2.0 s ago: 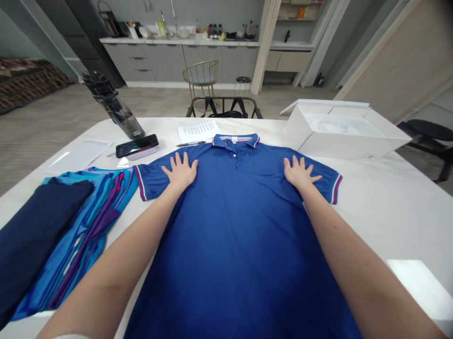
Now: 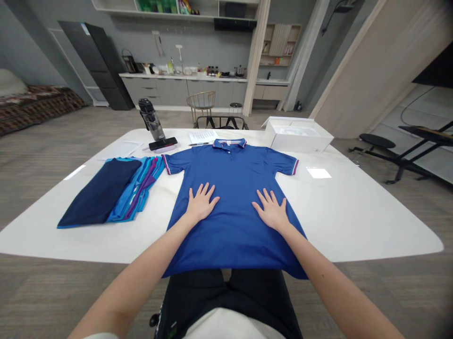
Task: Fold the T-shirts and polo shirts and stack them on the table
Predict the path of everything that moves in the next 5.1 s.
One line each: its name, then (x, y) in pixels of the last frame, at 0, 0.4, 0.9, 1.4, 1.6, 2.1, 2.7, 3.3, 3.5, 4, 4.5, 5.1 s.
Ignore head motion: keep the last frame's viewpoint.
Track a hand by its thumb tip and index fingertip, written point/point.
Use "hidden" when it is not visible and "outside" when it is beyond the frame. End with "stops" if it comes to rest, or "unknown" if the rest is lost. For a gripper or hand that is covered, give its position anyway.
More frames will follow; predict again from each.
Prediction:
royal blue polo shirt with striped trim: (232, 191) (232, 191) (232, 191) (232, 191) (232, 191) (232, 191) (235, 187) (231, 183) (226, 189) (220, 190) (220, 190) (225, 192)
left hand: (218, 198)/(215, 186) (224, 223)/(226, 207) (224, 227)/(227, 210) (223, 200)/(225, 189) (231, 181)/(231, 173) (242, 158)/(243, 155) (259, 147)/(260, 148) (235, 136)/(242, 142) (227, 143)/(231, 151) (227, 150)/(227, 153) (220, 154)/(220, 147) (223, 167)/(227, 163)
right hand: (253, 203)/(257, 191) (255, 228)/(254, 211) (258, 233)/(258, 214) (257, 216)/(258, 198) (246, 189)/(246, 178) (270, 153)/(271, 154) (295, 160)/(297, 163) (232, 130)/(236, 135) (239, 142)/(238, 142) (247, 143)/(247, 143) (240, 146)/(242, 142) (244, 172)/(244, 168)

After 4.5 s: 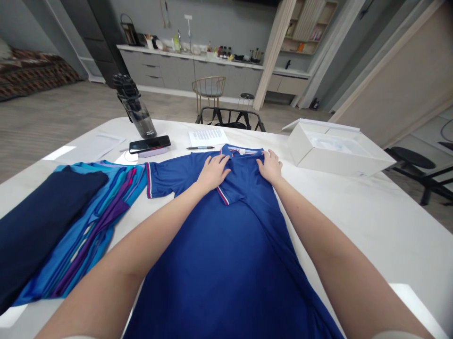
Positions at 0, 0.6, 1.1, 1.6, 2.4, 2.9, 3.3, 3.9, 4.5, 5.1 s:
royal blue polo shirt with striped trim: (225, 224) (232, 228) (224, 234) (228, 242) (223, 247) (222, 251) (222, 244) (216, 249) (217, 242) (218, 239)
left hand: (229, 171)/(230, 160) (233, 195)/(238, 187) (278, 258)/(282, 253) (306, 294)/(311, 290) (261, 319)/(277, 309) (275, 287)/(282, 285) (273, 279)/(277, 276) (246, 278)/(254, 273) (239, 295)/(247, 297) (230, 283)/(236, 291)
right hand: (258, 159)/(261, 153) (263, 204)/(262, 196) (299, 286)/(292, 267) outside outside outside outside outside outside outside

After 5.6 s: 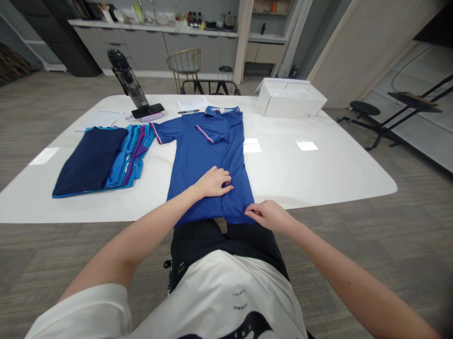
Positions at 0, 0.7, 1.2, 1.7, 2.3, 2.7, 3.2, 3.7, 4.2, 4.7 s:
royal blue polo shirt with striped trim: (210, 160) (213, 161) (215, 164) (214, 162) (215, 160) (212, 155) (216, 157) stops
left hand: (232, 187)/(225, 187) (224, 151)/(225, 150) (209, 120)/(207, 120) (199, 114)/(198, 115) (163, 121)/(164, 122) (176, 107)/(175, 110) (207, 110)/(209, 110) (204, 109)/(204, 110) (213, 119)/(214, 114) (211, 145)/(210, 148)
right hand: (247, 212)/(245, 215) (229, 140)/(229, 141) (234, 115)/(234, 110) (233, 111)/(234, 111) (178, 119)/(176, 117) (183, 109)/(181, 111) (223, 108)/(224, 118) (223, 115)/(224, 116) (231, 119)/(233, 116) (215, 143)/(210, 144)

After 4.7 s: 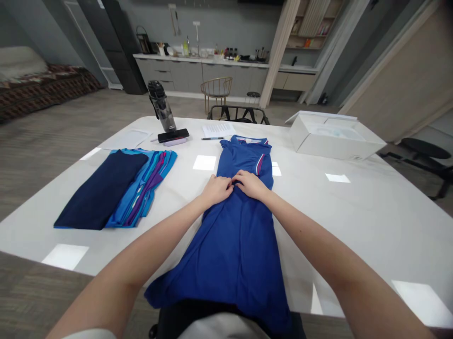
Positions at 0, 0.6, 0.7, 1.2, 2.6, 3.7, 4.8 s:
royal blue polo shirt with striped trim: (239, 200) (240, 212) (240, 213) (242, 217) (246, 234) (246, 225) (248, 194)
left hand: (233, 187)/(230, 188) (216, 214)/(217, 210) (217, 216)/(219, 209) (210, 241)/(212, 234) (245, 312)/(242, 298) (197, 279)/(219, 287) (231, 193)/(228, 193)
right hand: (237, 183)/(231, 182) (236, 189)/(233, 189) (236, 194)/(233, 192) (234, 210)/(230, 207) (247, 265)/(237, 260) (271, 281)/(260, 285) (271, 202)/(277, 201)

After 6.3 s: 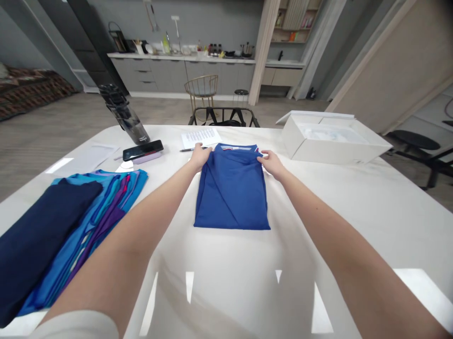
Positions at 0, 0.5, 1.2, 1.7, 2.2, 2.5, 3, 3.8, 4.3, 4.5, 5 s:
royal blue polo shirt with striped trim: (232, 186) (233, 189) (232, 189) (232, 186) (232, 186) (231, 184) (232, 187) (234, 193) (235, 195) (235, 196) (234, 192)
left hand: (212, 147)/(210, 142) (217, 160)/(216, 159) (216, 156)/(214, 156) (216, 141)/(216, 138) (211, 152)/(211, 153) (214, 150)/(212, 145) (208, 193)/(203, 187) (200, 216)/(196, 211) (195, 224)/(197, 219) (202, 221)/(199, 214) (206, 178)/(200, 174)
right hand: (256, 157)/(258, 152) (256, 164)/(254, 161) (255, 165)/(257, 166) (259, 147)/(260, 148) (257, 154)/(260, 156) (261, 151)/(265, 148) (255, 198)/(263, 207) (273, 213)/(278, 223) (277, 212)/(285, 224) (273, 212)/(283, 223) (265, 175)/(268, 176)

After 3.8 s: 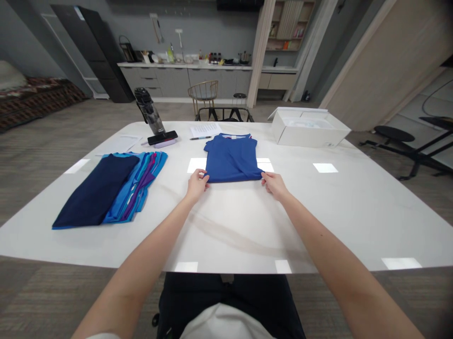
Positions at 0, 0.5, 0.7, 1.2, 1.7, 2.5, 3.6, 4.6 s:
left hand: (209, 175)/(206, 173) (205, 181)/(206, 178) (210, 179)/(208, 175) (212, 153)/(207, 152) (210, 133)/(211, 136) (212, 136)/(210, 130) (228, 147)/(227, 142) (232, 185)/(229, 173)
right hand: (259, 171)/(263, 179) (262, 171)/(268, 179) (259, 172)/(266, 179) (256, 152)/(259, 154) (255, 138)/(255, 139) (252, 136)/(252, 137) (237, 145)/(241, 140) (245, 182)/(245, 172)

